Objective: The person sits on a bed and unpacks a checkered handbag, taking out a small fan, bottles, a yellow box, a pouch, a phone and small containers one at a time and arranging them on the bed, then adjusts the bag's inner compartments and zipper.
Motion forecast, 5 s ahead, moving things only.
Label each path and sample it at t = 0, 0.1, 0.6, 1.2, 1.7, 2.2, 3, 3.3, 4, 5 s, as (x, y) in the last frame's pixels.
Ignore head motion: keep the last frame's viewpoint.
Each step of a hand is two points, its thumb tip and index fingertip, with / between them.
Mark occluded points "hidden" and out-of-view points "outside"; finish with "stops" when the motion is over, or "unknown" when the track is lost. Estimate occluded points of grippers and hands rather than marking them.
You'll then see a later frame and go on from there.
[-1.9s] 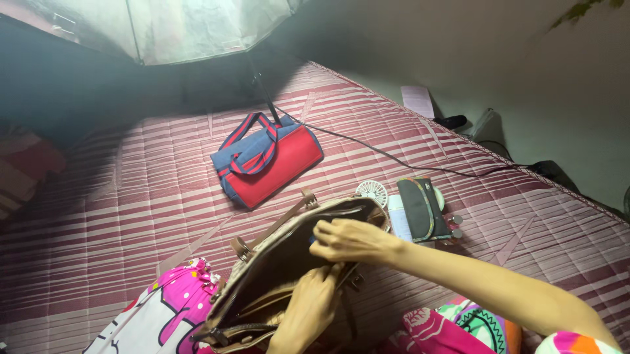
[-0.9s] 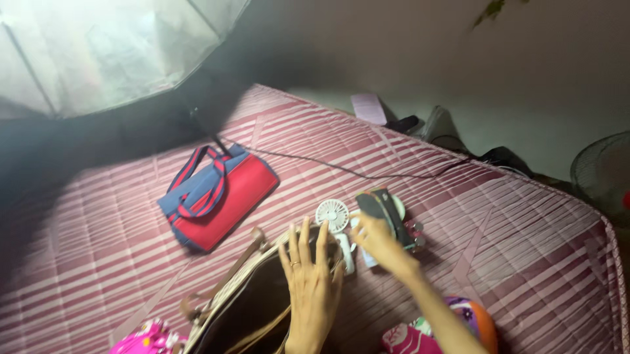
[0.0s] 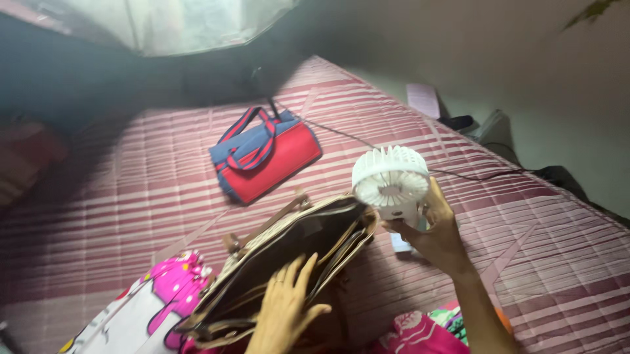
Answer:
beige checkered handbag: (281, 270) (274, 271) (295, 268) (300, 258) (304, 264) (286, 268) (301, 248) (284, 270) (291, 261) (300, 266)
small white handheld fan: (392, 185) (382, 204) (365, 246) (321, 265) (300, 251) (299, 254) (297, 261) stops
dark grey wallet pouch: (418, 213) (418, 213) (418, 213) (418, 213) (418, 213) (418, 213) (398, 200) (417, 197) (363, 206) (291, 247)
left hand: (330, 305)/(314, 251) (319, 311)/(304, 265) (277, 263)/(289, 246) (277, 260)/(283, 233) (266, 271)/(278, 251) (292, 270)/(298, 256) (417, 236)/(424, 207) (324, 235)/(327, 226) (297, 245)/(302, 235) (319, 292)/(324, 273)
right hand: (384, 226)/(406, 180) (368, 242)/(371, 209) (356, 275)/(352, 242) (331, 265)/(315, 249) (306, 238)/(299, 228) (329, 286)/(305, 272) (391, 221)/(413, 191) (404, 202)/(407, 195) (351, 229)/(363, 201) (317, 254)/(302, 234)

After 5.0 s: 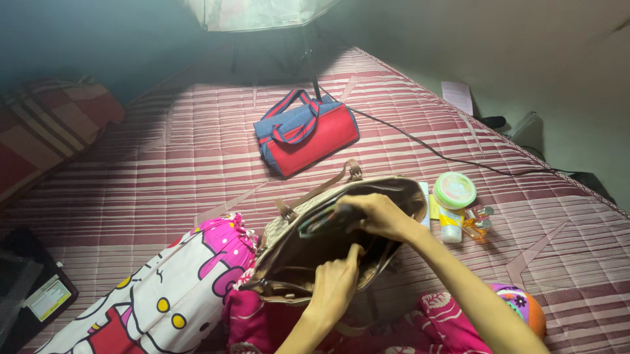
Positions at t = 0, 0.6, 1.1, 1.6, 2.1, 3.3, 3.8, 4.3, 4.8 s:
beige checkered handbag: (333, 241) (329, 239) (328, 235) (329, 243) (347, 224) (339, 223) (339, 223) (345, 224) (339, 230)
pale blue-white tube: (424, 203) (424, 203) (424, 203) (424, 203) (424, 203) (424, 203) (424, 203) (444, 203) (383, 205)
left hand: (349, 267)/(355, 250) (372, 293)/(355, 242) (349, 270)/(329, 214) (308, 224)/(319, 212) (366, 252)/(349, 209) (434, 227)/(444, 194) (423, 219)/(436, 192) (368, 243)/(366, 213) (352, 258)/(363, 243)
right hand: (352, 230)/(339, 210) (356, 228)/(345, 216) (360, 244)/(351, 196) (385, 248)/(384, 221) (406, 232)/(394, 209) (438, 218)/(436, 200) (416, 206)/(427, 187) (423, 196)/(441, 174) (377, 217)/(370, 197)

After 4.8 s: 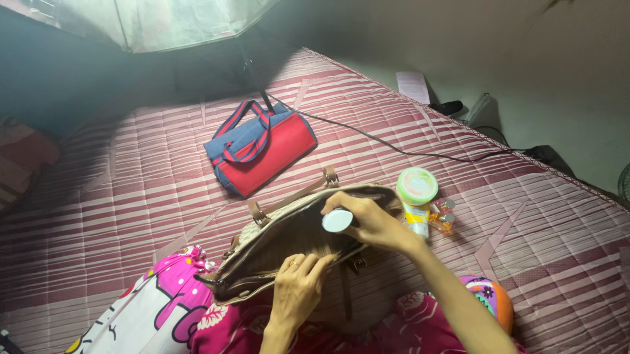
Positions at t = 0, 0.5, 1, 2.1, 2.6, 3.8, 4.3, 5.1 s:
beige checkered handbag: (300, 248) (301, 240) (303, 224) (304, 244) (299, 238) (299, 238) (302, 246) (302, 240)
pale blue-white tube: (337, 220) (346, 211) (339, 193) hidden hidden hidden hidden hidden
yellow tube with white cap: (416, 218) (416, 218) (416, 218) (416, 218) (416, 218) (428, 201) (329, 207) hidden
left hand: (321, 271)/(330, 255) (325, 244)/(316, 234) (328, 187)/(327, 182) (346, 230)/(353, 216) (398, 218)/(403, 202) (388, 235)/(392, 188) (331, 268)/(325, 262) (330, 259)/(329, 227)
right hand: (340, 227)/(329, 208) (355, 221)/(358, 209) (345, 197)/(348, 193) (384, 216)/(358, 202) (412, 224)/(414, 203) (419, 216)/(425, 186) (341, 207)/(326, 190) (332, 207)/(327, 198)

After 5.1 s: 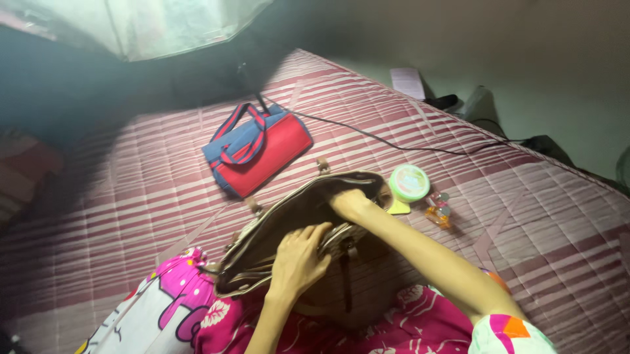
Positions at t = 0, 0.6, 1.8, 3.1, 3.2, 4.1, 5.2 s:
beige checkered handbag: (300, 238) (289, 235) (301, 225) (306, 222) (306, 222) (310, 228) (291, 229)
small orange perfume bottle: (439, 217) (439, 217) (311, 186) hidden hidden hidden (309, 197)
small pink perfume bottle: (439, 201) (439, 201) (273, 204) hidden hidden hidden (283, 206)
round green-lidded jar: (408, 183) (408, 183) (408, 183) (408, 183) (408, 183) (408, 183) (399, 193)
left hand: (329, 256)/(326, 225) (413, 225)/(429, 192) (272, 210)/(271, 193) (290, 202)/(292, 197) (291, 214)/(296, 201) (314, 204)/(315, 212) (399, 195)/(385, 180)
right hand: (330, 205)/(325, 196) (423, 231)/(452, 185) (311, 191)/(308, 175) (326, 186)/(323, 175) (328, 185)/(325, 175) (323, 200)/(321, 197) (409, 189)/(415, 183)

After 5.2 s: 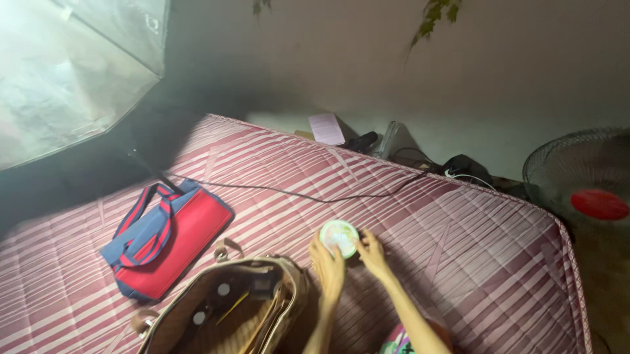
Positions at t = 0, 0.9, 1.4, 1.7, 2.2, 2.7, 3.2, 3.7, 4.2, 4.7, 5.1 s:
beige checkered handbag: (226, 310) (220, 317) (244, 309) (237, 301) (239, 311) (228, 313) (215, 323) (206, 331) (206, 331) (213, 332) (229, 321)
round green-lidded jar: (339, 239) (289, 271) (233, 317) (223, 278) (220, 291) (216, 296) (210, 302) (203, 310) stops
flat yellow square compact: (321, 272) (321, 272) (321, 272) (321, 272) (321, 272) (321, 272) (321, 272) (332, 266) (337, 265) (244, 298) (260, 290)
left hand: (337, 243)/(321, 229) (231, 337)/(227, 326) outside outside outside outside outside/(235, 341) (336, 352)/(314, 274) (341, 283)/(344, 249) outside (240, 332)/(243, 330)
right hand: (346, 234)/(353, 225) (300, 258)/(290, 247) (227, 303)/(241, 288) (211, 266)/(229, 244) (214, 279)/(220, 250) (219, 286)/(199, 282) (231, 309)/(208, 301) (332, 263)/(324, 251) (339, 262)/(336, 248) (270, 289)/(256, 281) (284, 284)/(270, 277)

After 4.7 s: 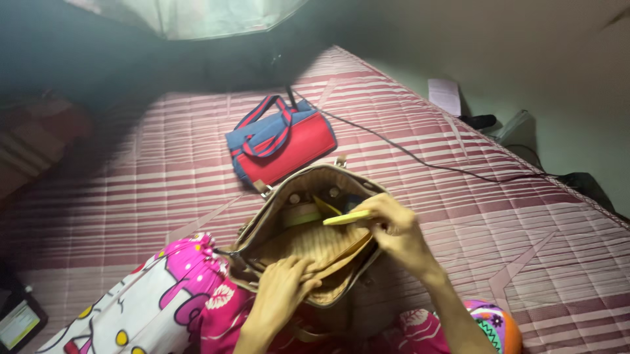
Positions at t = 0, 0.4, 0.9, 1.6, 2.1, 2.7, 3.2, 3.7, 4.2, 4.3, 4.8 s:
beige checkered handbag: (307, 236) (320, 233) (322, 232) (321, 228) (325, 227) (316, 233) (317, 237) (322, 245) (328, 241) (328, 243) (318, 237)
flat yellow square compact: (348, 217) (352, 220) (341, 235) (332, 241) (332, 241) hidden hidden hidden hidden hidden hidden
left hand: (318, 284)/(310, 264) (317, 249)/(319, 248) (310, 211)/(308, 214) (255, 257)/(255, 239) (261, 243)/(260, 230) (318, 244)/(315, 215) (316, 268)/(315, 243) (257, 267)/(261, 250) (321, 310)/(328, 304) (319, 314)/(326, 307) (324, 303)/(317, 290)
right hand: (367, 221)/(359, 209) (372, 224)/(362, 213) (361, 237)/(351, 229) (271, 249)/(267, 241) (267, 241)/(264, 235) (377, 221)/(375, 214) (361, 267)/(370, 260) (381, 296)/(391, 273) (347, 286)/(345, 284) (352, 283)/(343, 280) (319, 288)/(317, 283)

